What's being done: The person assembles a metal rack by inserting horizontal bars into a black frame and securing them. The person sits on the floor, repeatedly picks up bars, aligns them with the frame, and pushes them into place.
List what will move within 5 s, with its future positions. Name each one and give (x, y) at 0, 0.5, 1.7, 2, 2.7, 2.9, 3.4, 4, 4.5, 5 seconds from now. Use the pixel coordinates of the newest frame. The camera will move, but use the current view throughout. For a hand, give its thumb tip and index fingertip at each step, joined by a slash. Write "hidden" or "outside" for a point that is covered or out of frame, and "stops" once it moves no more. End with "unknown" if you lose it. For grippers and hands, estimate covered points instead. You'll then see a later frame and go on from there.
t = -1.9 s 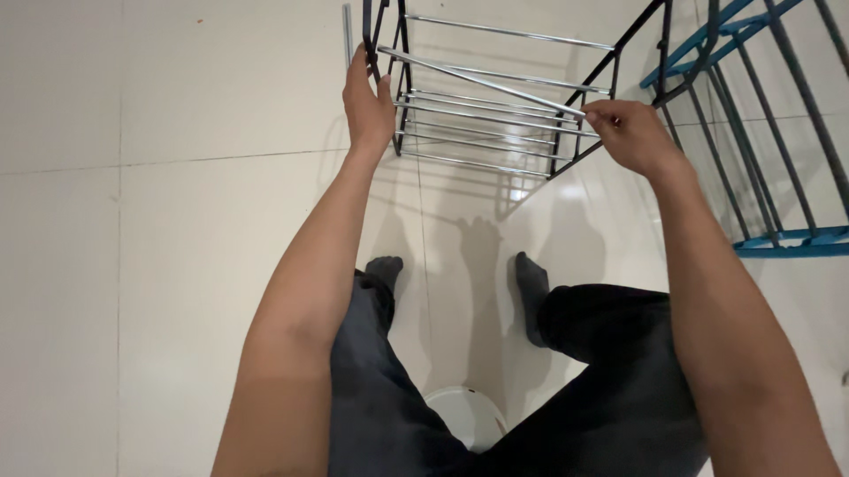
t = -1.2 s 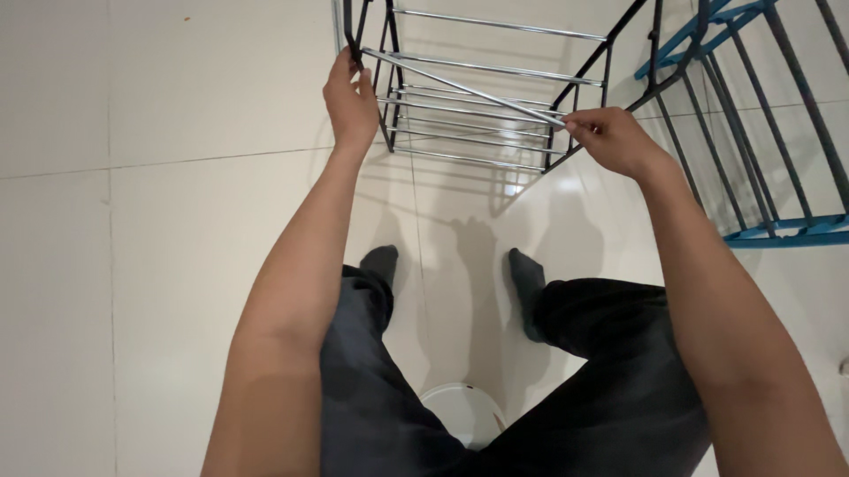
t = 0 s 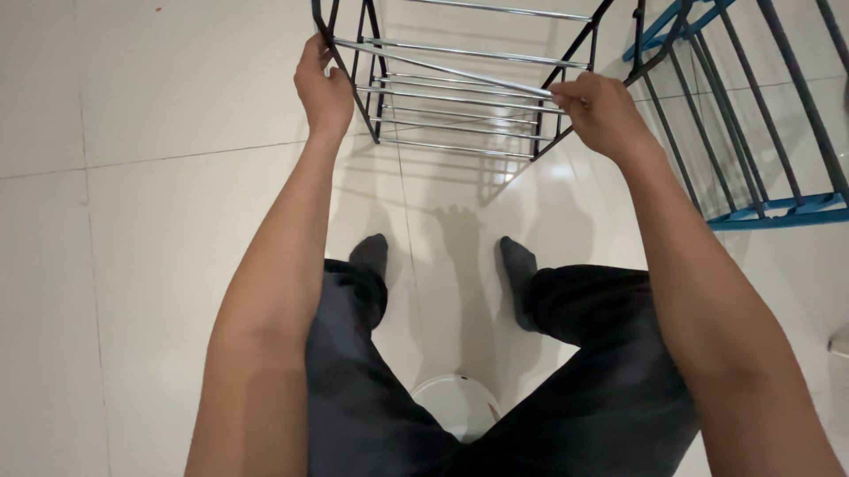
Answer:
black-framed rack with chrome bars: (467, 73) (471, 82) (458, 100) (459, 100) (458, 104) (458, 103) (460, 101) (460, 100) (464, 100) (501, 92)
chrome metal bar: (451, 70) (454, 63) (442, 63) (441, 64) (441, 65) (439, 67) (441, 65) (441, 63) (442, 63) (524, 76)
left hand: (331, 74)/(326, 34) (331, 80)/(333, 42) (459, 65)/(452, 65) (460, 67)/(454, 66) (460, 70)/(452, 71) (461, 69)/(452, 71) (459, 68)/(454, 70) (460, 68)/(454, 69) (469, 67)/(471, 52) (389, 49)/(367, 39)
right hand: (561, 98)/(553, 90) (566, 79)/(555, 72) (609, 62)/(622, 58) (618, 65)/(617, 67) (606, 87)/(607, 71) (604, 92)/(603, 83) (601, 94)/(600, 87) (599, 89)/(595, 88) (597, 75)/(595, 86) (644, 67)/(656, 81)

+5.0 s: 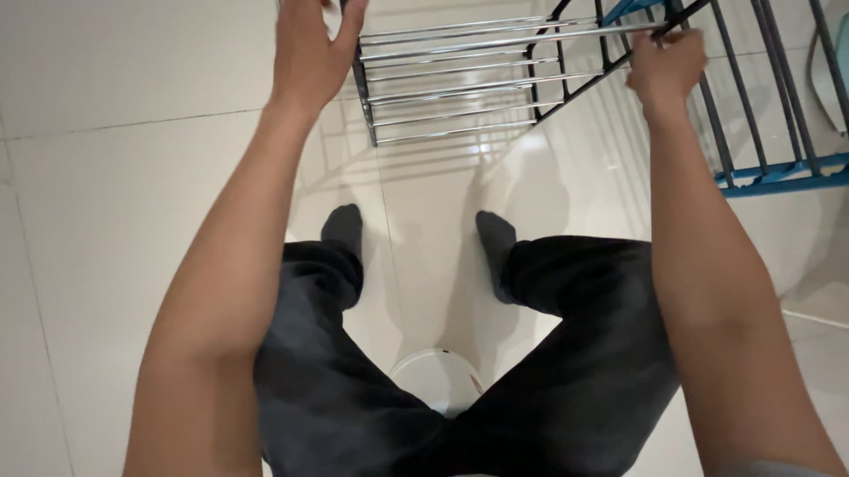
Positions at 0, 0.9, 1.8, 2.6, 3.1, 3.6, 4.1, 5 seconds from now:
black-framed rack with chrome bars: (484, 60) (503, 53) (495, 48) (477, 45) (478, 15) (468, 31) (465, 42) (449, 70)
chrome metal bar: (511, 42) (523, 34) (549, 42) outside outside outside hidden hidden
left hand: (360, 6)/outside (416, 70)/(402, 53) (378, 16)/outside (407, 83)/(399, 77) (434, 98)/(422, 95) (482, 99)/(473, 99) (431, 27)/(432, 19) outside
right hand: (636, 36)/(647, 53) (409, 77)/(426, 90) (449, 107)/(460, 106) (512, 104)/(519, 79) (536, 79)/(555, 52) (523, 62)/(552, 59) (580, 66)/(580, 41) outside

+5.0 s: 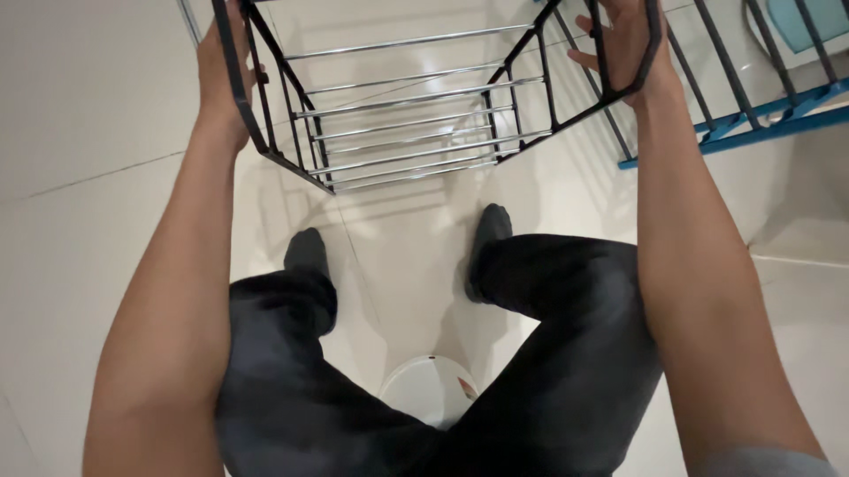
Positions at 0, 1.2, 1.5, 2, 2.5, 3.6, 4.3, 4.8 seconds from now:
black-framed rack with chrome bars: (418, 93) (419, 84) (417, 79) (425, 79) (425, 74) (416, 84) (424, 84) (416, 84)
left hand: (226, 9)/(254, 20) (279, 78)/(288, 89) (277, 98)/(282, 104) (293, 142)/(290, 126) (307, 113)/(305, 94) (339, 151)/(339, 102) (375, 112)/(357, 64) (404, 120)/(378, 62)
right hand: outside (566, 65)/(560, 71) (578, 94)/(570, 98) (577, 126)/(568, 112) (563, 104)/(566, 99) (498, 156)/(503, 107) (502, 104)/(495, 51) (497, 101)/(484, 60)

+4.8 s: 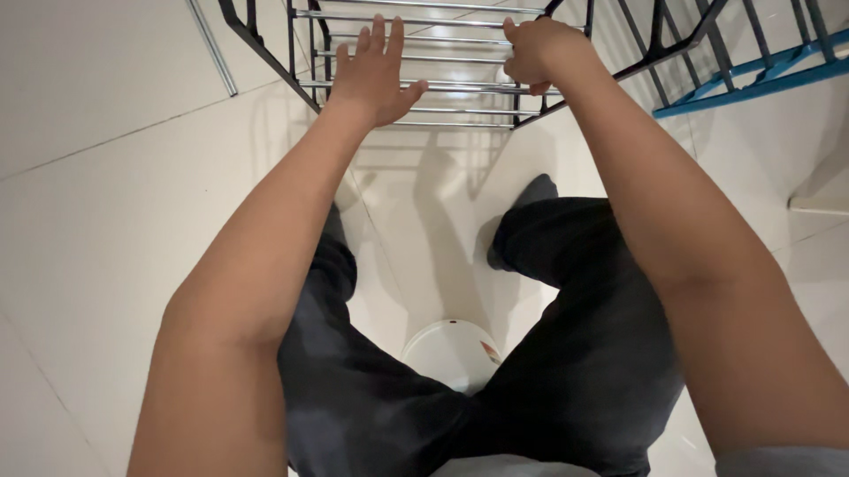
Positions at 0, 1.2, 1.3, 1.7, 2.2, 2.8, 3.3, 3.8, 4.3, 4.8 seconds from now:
black-framed rack with chrome bars: (438, 46) (405, 75) stops
chrome metal bar: (211, 42) (211, 42) (211, 42) (211, 42) (144, 138) (167, 120) (157, 115) (147, 112) (167, 169) (206, 281)
left hand: (423, 88)/(395, 21) (282, 173)/(278, 171) (277, 171)/(276, 168) (253, 173)/(244, 148) (251, 161)/(248, 158) (252, 161)/(243, 159) (244, 164)/(231, 165) (242, 152)/(227, 154) (218, 129)/(210, 124) (204, 79)/(220, 98)

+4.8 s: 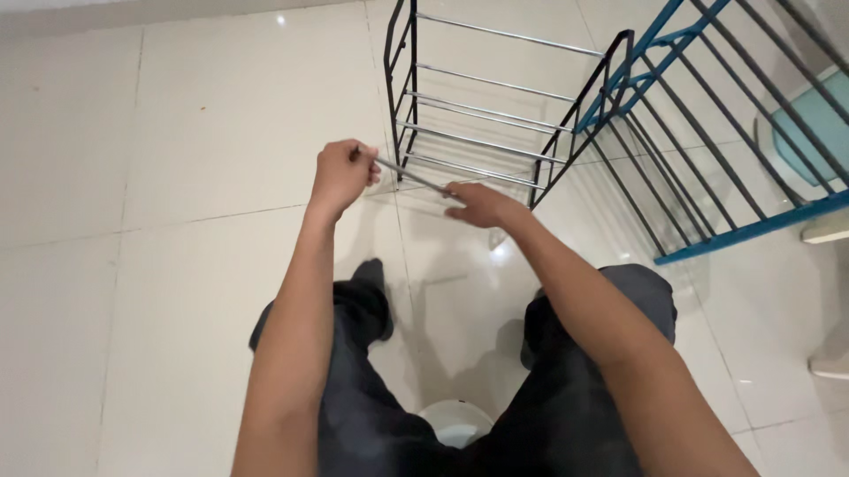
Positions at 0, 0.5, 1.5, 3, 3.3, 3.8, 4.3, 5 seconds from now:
black-framed rack with chrome bars: (497, 106) (497, 106) (491, 111) (507, 124) (495, 127) (497, 126) (490, 128) (489, 130)
chrome metal bar: (509, 34) (509, 34) (506, 17) (528, 34) (505, 45) (502, 46) (496, 48) (495, 51)
chrome metal bar: (418, 179) (464, 135) (524, 113) (533, 83) (515, 96) (512, 96) (505, 99) (503, 102)
left hand: (373, 149)/(376, 161) (393, 102)/(397, 112) (395, 149)/(386, 131) (390, 158)/(390, 157) (394, 152)/(397, 150) (394, 149)/(397, 149) stops
right hand: (446, 212)/(444, 197) (523, 173)/(526, 165) (537, 150)/(531, 146) (530, 141)/(525, 139) (538, 140)/(531, 137) (544, 136)/(535, 131) (541, 137)/(531, 133) (542, 140)/(530, 137)

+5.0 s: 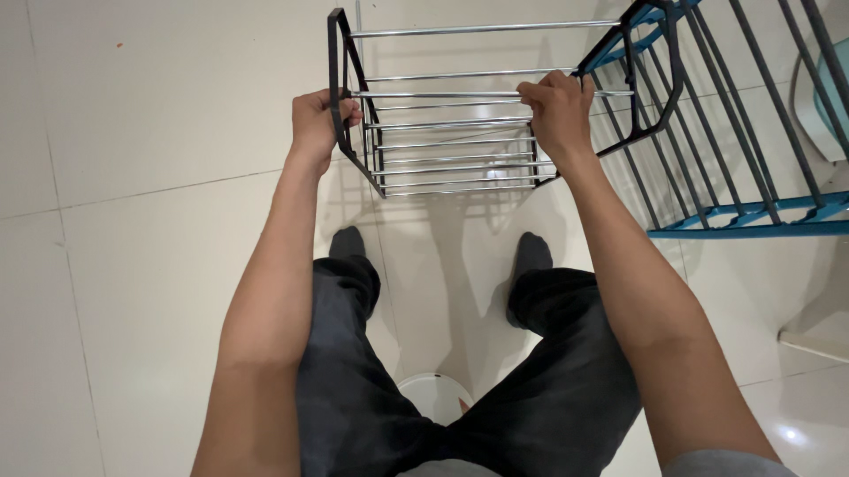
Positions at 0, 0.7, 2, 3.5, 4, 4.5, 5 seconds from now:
black-framed rack with chrome bars: (471, 109) (472, 112) (461, 112) (440, 135) (446, 129) stops
chrome metal bar: (486, 28) (485, 31) (455, 36) (445, 54) (447, 57) (448, 56) (459, 50)
chrome metal bar: (492, 94) (492, 95) (462, 88) (443, 113) (446, 115) (448, 114) (455, 108)
left hand: (350, 99)/(354, 99) (352, 96)/(363, 99) (480, 97)/(487, 88) (542, 119)/(541, 118) (546, 122)/(545, 116) (546, 120)/(543, 116) (553, 117)/(551, 115)
right hand: (533, 97)/(520, 92) (530, 99)/(514, 97) (654, 91)/(653, 86) (594, 128)/(591, 128) (596, 122)/(596, 112) (593, 125)/(592, 118) (598, 125)/(596, 122)

